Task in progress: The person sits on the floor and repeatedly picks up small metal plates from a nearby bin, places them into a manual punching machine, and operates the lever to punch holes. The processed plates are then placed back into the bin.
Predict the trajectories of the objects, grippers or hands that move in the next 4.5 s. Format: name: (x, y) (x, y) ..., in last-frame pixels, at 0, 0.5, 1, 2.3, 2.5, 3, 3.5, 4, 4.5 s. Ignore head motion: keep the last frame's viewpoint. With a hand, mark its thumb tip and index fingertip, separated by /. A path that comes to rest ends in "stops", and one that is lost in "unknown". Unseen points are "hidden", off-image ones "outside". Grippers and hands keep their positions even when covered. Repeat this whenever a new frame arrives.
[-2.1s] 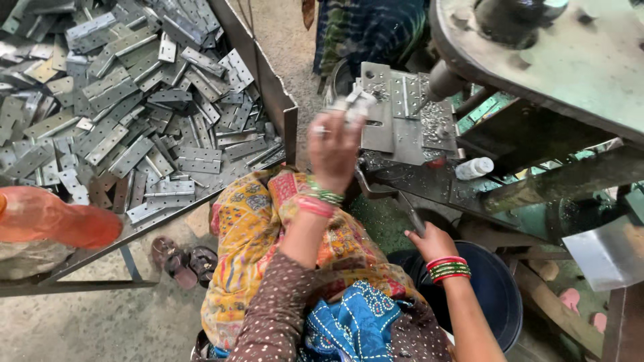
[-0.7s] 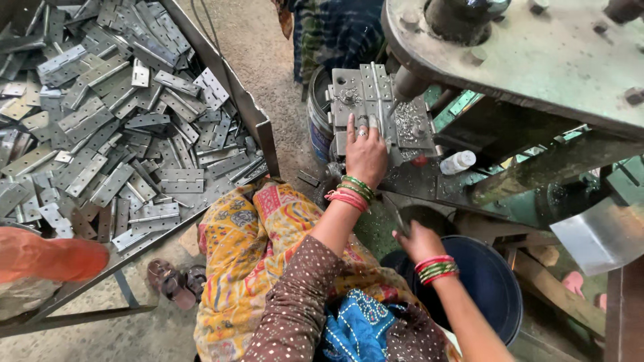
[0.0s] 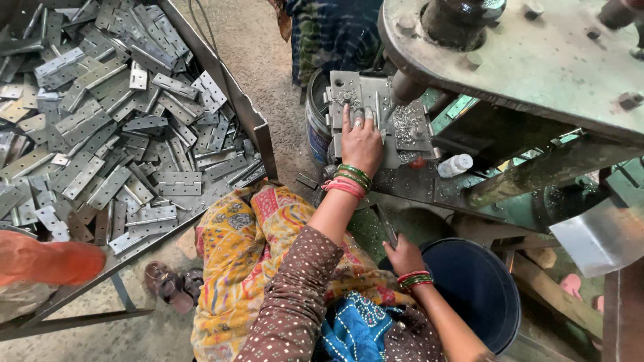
steel press lever handle: (386, 225) (392, 222) (402, 218) (402, 218) (398, 219) (389, 226) (388, 222) (386, 226) (395, 223)
perforated steel hinge plate: (377, 111) (376, 102) (380, 110) (389, 150) (381, 134) (381, 132) (382, 118) (378, 109) (380, 99)
left hand: (375, 133)/(371, 129) (372, 129)/(369, 129) (379, 142)/(373, 147) (388, 168)/(381, 152) (381, 152)/(375, 136) (380, 154)/(374, 135) (379, 143)/(374, 134) (375, 137)/(370, 131) (379, 133)/(374, 129)
right hand: (385, 239)/(397, 241) (389, 239)/(408, 242) (400, 233)/(413, 230) (396, 234)/(410, 221) (395, 233)/(409, 223) (387, 241)/(398, 234) (385, 239)/(395, 237) (384, 239)/(396, 238) (391, 237)/(404, 235)

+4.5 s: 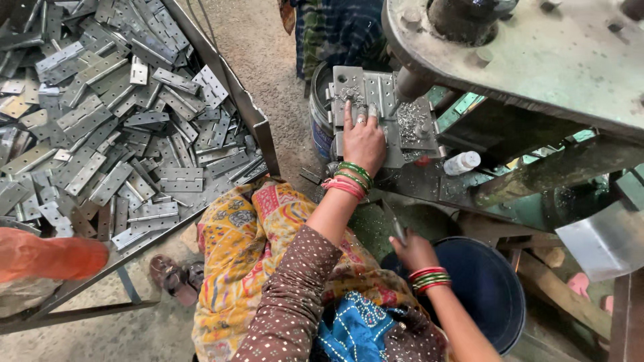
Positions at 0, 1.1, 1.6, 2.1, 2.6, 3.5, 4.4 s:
steel press lever handle: (395, 223) hidden hidden hidden (400, 204) (390, 208) (389, 214)
perforated steel hinge plate: (380, 98) (370, 91) (370, 91) (370, 91) (370, 91) (370, 91) (372, 71)
perforated steel hinge plate: (181, 180) (188, 161) (154, 164) (187, 163) (207, 145) (378, 122) (376, 110)
left hand: (379, 133)/(374, 129) (203, 162)/(186, 156) (179, 165)/(165, 157) (211, 161)/(200, 154) (208, 149)/(211, 130) (375, 144)/(372, 129) (374, 135)/(371, 130)

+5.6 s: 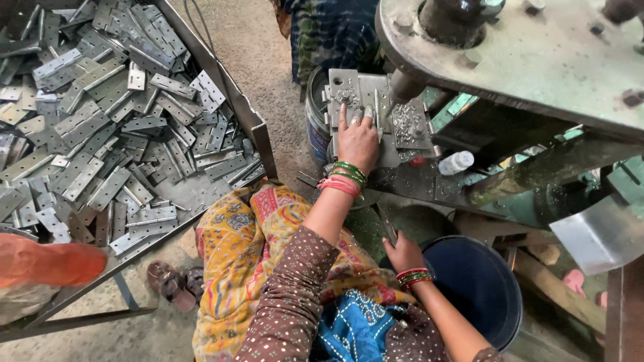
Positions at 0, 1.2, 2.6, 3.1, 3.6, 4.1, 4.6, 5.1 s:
steel press lever handle: (387, 225) (385, 217) (392, 217) (400, 217) (393, 220) (389, 225) stops
perforated steel hinge plate: (376, 109) (372, 89) (338, 141) (373, 146) (373, 132) (373, 130) (378, 128) (376, 120)
left hand: (370, 137)/(368, 138) (372, 123)/(371, 124) (356, 146)/(350, 136) (377, 163)/(375, 148) (375, 142)/(369, 128) (380, 148)/(372, 135) (381, 145)/(375, 133) (380, 137)/(374, 123)
right hand: (382, 242)/(393, 242) (384, 237)/(394, 235) (403, 226)/(410, 224) (408, 222)/(414, 220) (390, 232)/(408, 228) (386, 238)/(397, 234) stops

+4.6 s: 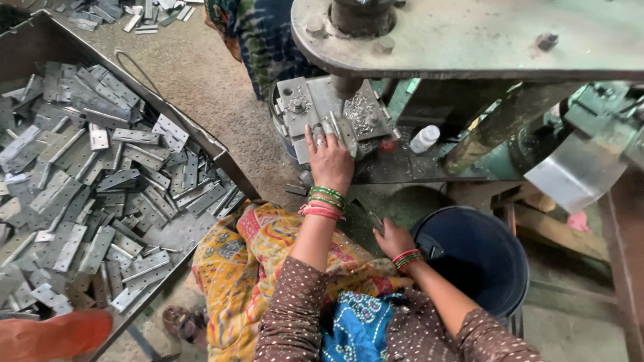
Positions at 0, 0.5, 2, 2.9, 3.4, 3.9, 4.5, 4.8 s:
steel press lever handle: (374, 220) (374, 221) (377, 224) (391, 214) (390, 219) (382, 216) (378, 212) (377, 220)
perforated steel hinge plate: (337, 131) (334, 124) (336, 103) (325, 104) stops
perforated steel hinge plate: hidden hidden hidden (112, 249) (163, 187) (337, 151) (336, 139) (336, 137)
left hand: (339, 147)/(332, 137) (337, 140)/(329, 128) (332, 149)/(328, 137) (127, 245)/(109, 243) (164, 202)/(156, 184) (352, 176)/(348, 154) (340, 160)/(332, 149) (340, 160)/(333, 147)
right hand: (372, 231)/(383, 226) (375, 231)/(386, 225) (377, 238)/(388, 232) (406, 200)/(404, 203) (401, 205)/(398, 209) (391, 215)/(394, 214) (380, 225)/(390, 222) (373, 235)/(387, 230)

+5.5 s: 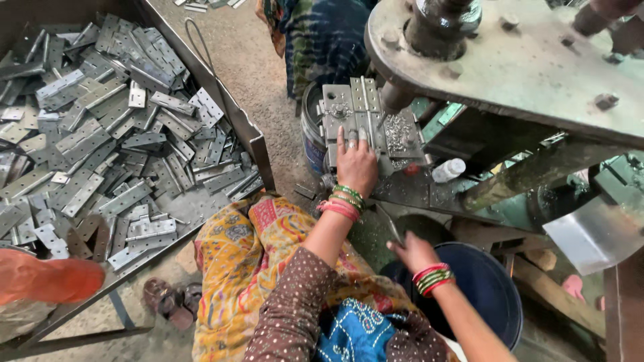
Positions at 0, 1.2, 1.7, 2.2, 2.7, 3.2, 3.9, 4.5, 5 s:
steel press lever handle: (390, 225) (388, 222) (397, 230) (395, 226) (388, 224) (389, 232) (383, 233) (385, 238) (391, 227)
perforated steel hinge plate: (370, 132) (367, 112) (380, 168) (351, 141) (370, 145) (370, 140) (369, 129) (368, 121) (367, 109)
left hand: (370, 148)/(365, 143) (370, 141)/(364, 143) (382, 176)/(382, 166) (359, 153)/(350, 134) (371, 163)/(365, 149) (369, 155)/(363, 145) (369, 150)/(364, 140) (367, 144)/(362, 138) (367, 142)/(363, 138)
right hand: (389, 242)/(404, 241) (397, 234)/(402, 237) (411, 225)/(409, 225) (407, 226)/(409, 226) (397, 233)/(404, 235) (384, 241)/(400, 243) (383, 246)/(395, 243) (384, 247)/(396, 245) (389, 245)/(403, 245)

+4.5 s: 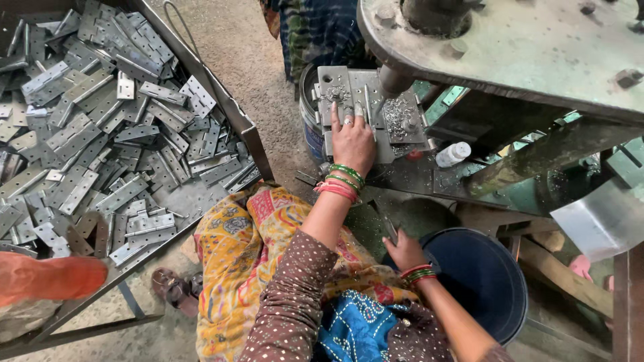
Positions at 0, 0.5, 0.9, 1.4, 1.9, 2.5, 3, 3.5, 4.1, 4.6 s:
steel press lever handle: (387, 225) (393, 214) (389, 217) (402, 200) (405, 197) (402, 206) (399, 212) (396, 214) (394, 215) (399, 210)
perforated steel hinge plate: (367, 106) (366, 92) (369, 87) (369, 87) (369, 87) (369, 87) (369, 87) (369, 87) (364, 78) (365, 65)
perforated steel hinge plate: (150, 227) (150, 227) (150, 227) (125, 221) (135, 207) (156, 174) (379, 131) (377, 123) (373, 116) (373, 102)
left hand: (366, 131)/(361, 124) (367, 128)/(363, 124) (362, 131)/(361, 127) (148, 198)/(130, 200) (161, 200)/(135, 197) (166, 179)/(161, 161) (385, 159)/(387, 134) (376, 145)/(370, 132) (373, 135)/(368, 123) (370, 130)/(365, 125)
right hand: (386, 235)/(398, 232) (391, 233)/(406, 232) (386, 231)/(396, 230) (397, 220)/(410, 224) (400, 219)/(410, 222) (399, 224)/(411, 225) (394, 228)/(409, 227) (393, 230)/(406, 230) (394, 230)/(408, 228) (396, 230)/(412, 228)

